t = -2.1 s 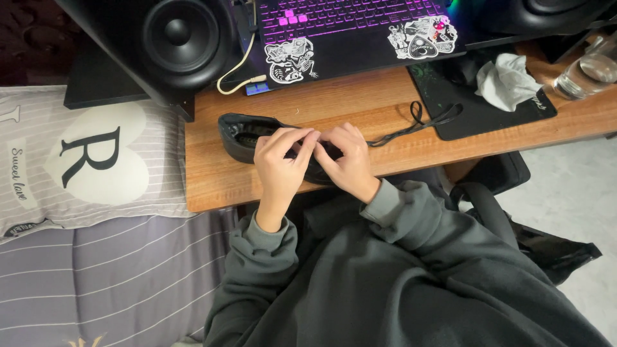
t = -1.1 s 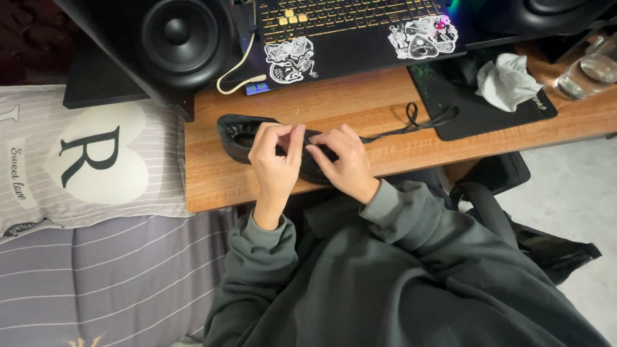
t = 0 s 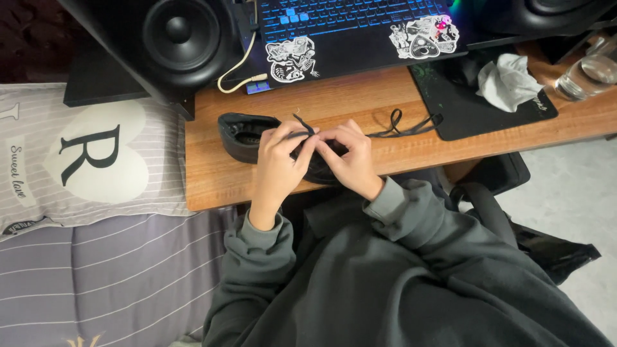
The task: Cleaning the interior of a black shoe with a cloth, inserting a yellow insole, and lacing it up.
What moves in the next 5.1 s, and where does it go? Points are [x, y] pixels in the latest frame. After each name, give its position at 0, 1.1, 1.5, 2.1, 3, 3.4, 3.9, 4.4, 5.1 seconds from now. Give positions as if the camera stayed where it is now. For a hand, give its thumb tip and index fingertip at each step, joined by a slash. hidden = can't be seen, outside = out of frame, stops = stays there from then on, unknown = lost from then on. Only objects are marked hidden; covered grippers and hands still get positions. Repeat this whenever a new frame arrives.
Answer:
black leather shoe: [288, 151] [289, 151] [289, 150] [288, 151] [288, 151] [283, 158] [279, 169] stops
black shoelace: [376, 134] [375, 139] [374, 139] [373, 142] [373, 143] [315, 147] [302, 146] [305, 152] [298, 152]
left hand: [318, 135]/[314, 138] [315, 142]/[321, 127] [312, 129]/[316, 127] [314, 135]/[319, 124] [313, 143]/[321, 137] [309, 138]/[320, 136] [293, 132]/[303, 127] [310, 135]/[316, 134] [308, 134]/[314, 133]
right hand: [315, 142]/[315, 140] [318, 139]/[318, 138] [312, 144]/[318, 137] [319, 141]/[318, 140] [318, 141]/[319, 141] [315, 152]/[319, 145] [311, 155]/[311, 153] stops

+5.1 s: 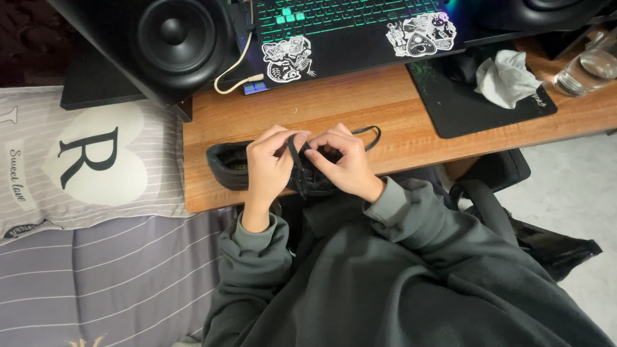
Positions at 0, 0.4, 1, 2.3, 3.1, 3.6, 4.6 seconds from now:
black shoelace: [295, 152] [300, 154] [292, 154] [287, 156] [310, 158] [290, 153] [307, 161]
left hand: [304, 133]/[310, 132] [312, 140]/[316, 134] [297, 130]/[306, 130] [291, 128]/[295, 128] [306, 142]/[314, 139] [289, 130]/[298, 131] [315, 152]/[314, 140]

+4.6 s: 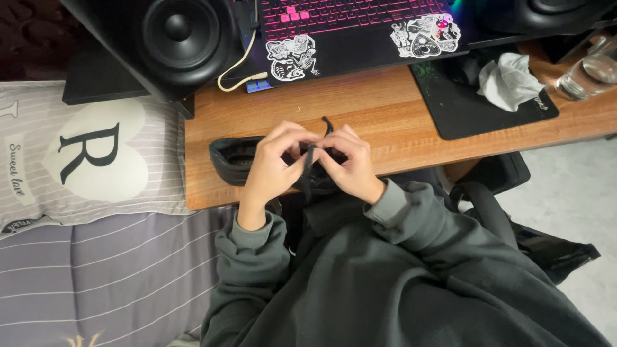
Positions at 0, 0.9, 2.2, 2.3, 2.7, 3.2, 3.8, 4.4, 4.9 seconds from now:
black shoelace: [309, 159] [309, 159] [301, 154] [297, 152] [311, 159] [308, 156] [295, 154] [301, 163] [304, 165]
left hand: [318, 150]/[317, 139] [314, 146]/[318, 137] [298, 125]/[304, 126] [292, 124]/[301, 125] [315, 144]/[319, 139] [310, 137]/[317, 138] [298, 129]/[303, 139] [297, 146]/[285, 159] [296, 151]/[285, 161]
right hand: [313, 150]/[316, 149] [313, 146]/[316, 149] [309, 151]/[311, 147] [308, 153]/[310, 150] [316, 147]/[316, 148] [314, 153]/[317, 151] [322, 153]/[312, 142] [316, 161]/[315, 160] [316, 158]/[311, 160]

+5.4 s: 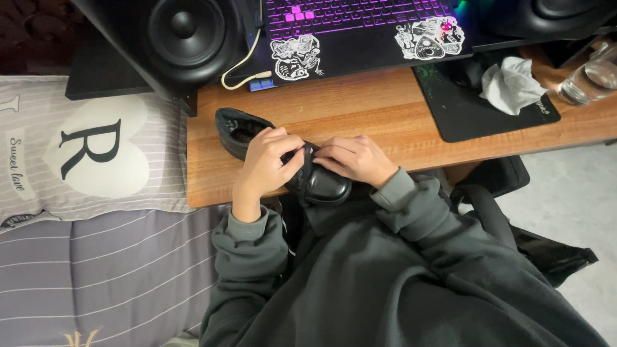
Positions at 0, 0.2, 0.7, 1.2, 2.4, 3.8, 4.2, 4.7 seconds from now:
black shoelace: [308, 164] [308, 163] [313, 166] [312, 170] [312, 172] [300, 173] [299, 173] [307, 178]
left hand: [307, 146]/[293, 159] [307, 147]/[295, 158] [309, 154]/[295, 164] [303, 162]/[301, 159] [307, 168]/[306, 160] [301, 147]/[298, 158] [301, 149]/[299, 156] [311, 166]/[305, 162]

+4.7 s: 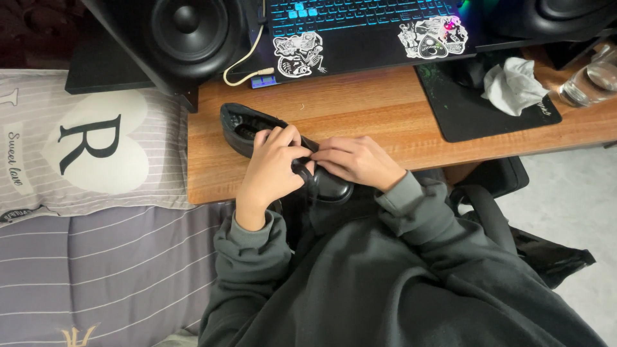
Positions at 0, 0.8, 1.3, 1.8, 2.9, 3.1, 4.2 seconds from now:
black shoelace: [308, 176] [311, 176] [308, 175] [303, 172] [285, 173] [301, 194] [349, 150]
left hand: [312, 165]/[306, 161] [311, 160]/[305, 157] [306, 158]/[301, 162] [307, 154]/[298, 163] [305, 147]/[293, 154] [319, 172]/[314, 178] [316, 211]/[304, 190]
right hand: [317, 159]/[316, 158] [319, 153]/[315, 153] [322, 155]/[322, 152] [317, 167]/[322, 159] [312, 167]/[315, 156] [307, 180]/[315, 178] [390, 117]/[388, 103]

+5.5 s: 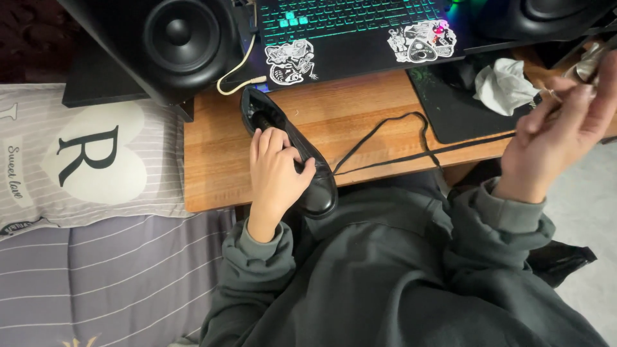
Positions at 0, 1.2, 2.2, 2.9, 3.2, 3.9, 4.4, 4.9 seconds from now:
black shoelace: [388, 145] [387, 131] [386, 120] [387, 121] [387, 120] [386, 121] [378, 126] [340, 135]
left hand: [313, 158]/[298, 170] [307, 158]/[297, 166] [305, 155]/[297, 160] [301, 162]/[295, 159] [300, 159]/[297, 158] [294, 150]/[292, 156] [265, 137]/[268, 146] [229, 127]/[235, 140]
right hand: [586, 90]/[613, 59] [430, 96]/[413, 104] [318, 151]/[319, 148] [311, 151]/[312, 150] [310, 152]/[309, 149] [313, 174]/[298, 148] [323, 161]/[319, 145] [388, 133]/[372, 108]

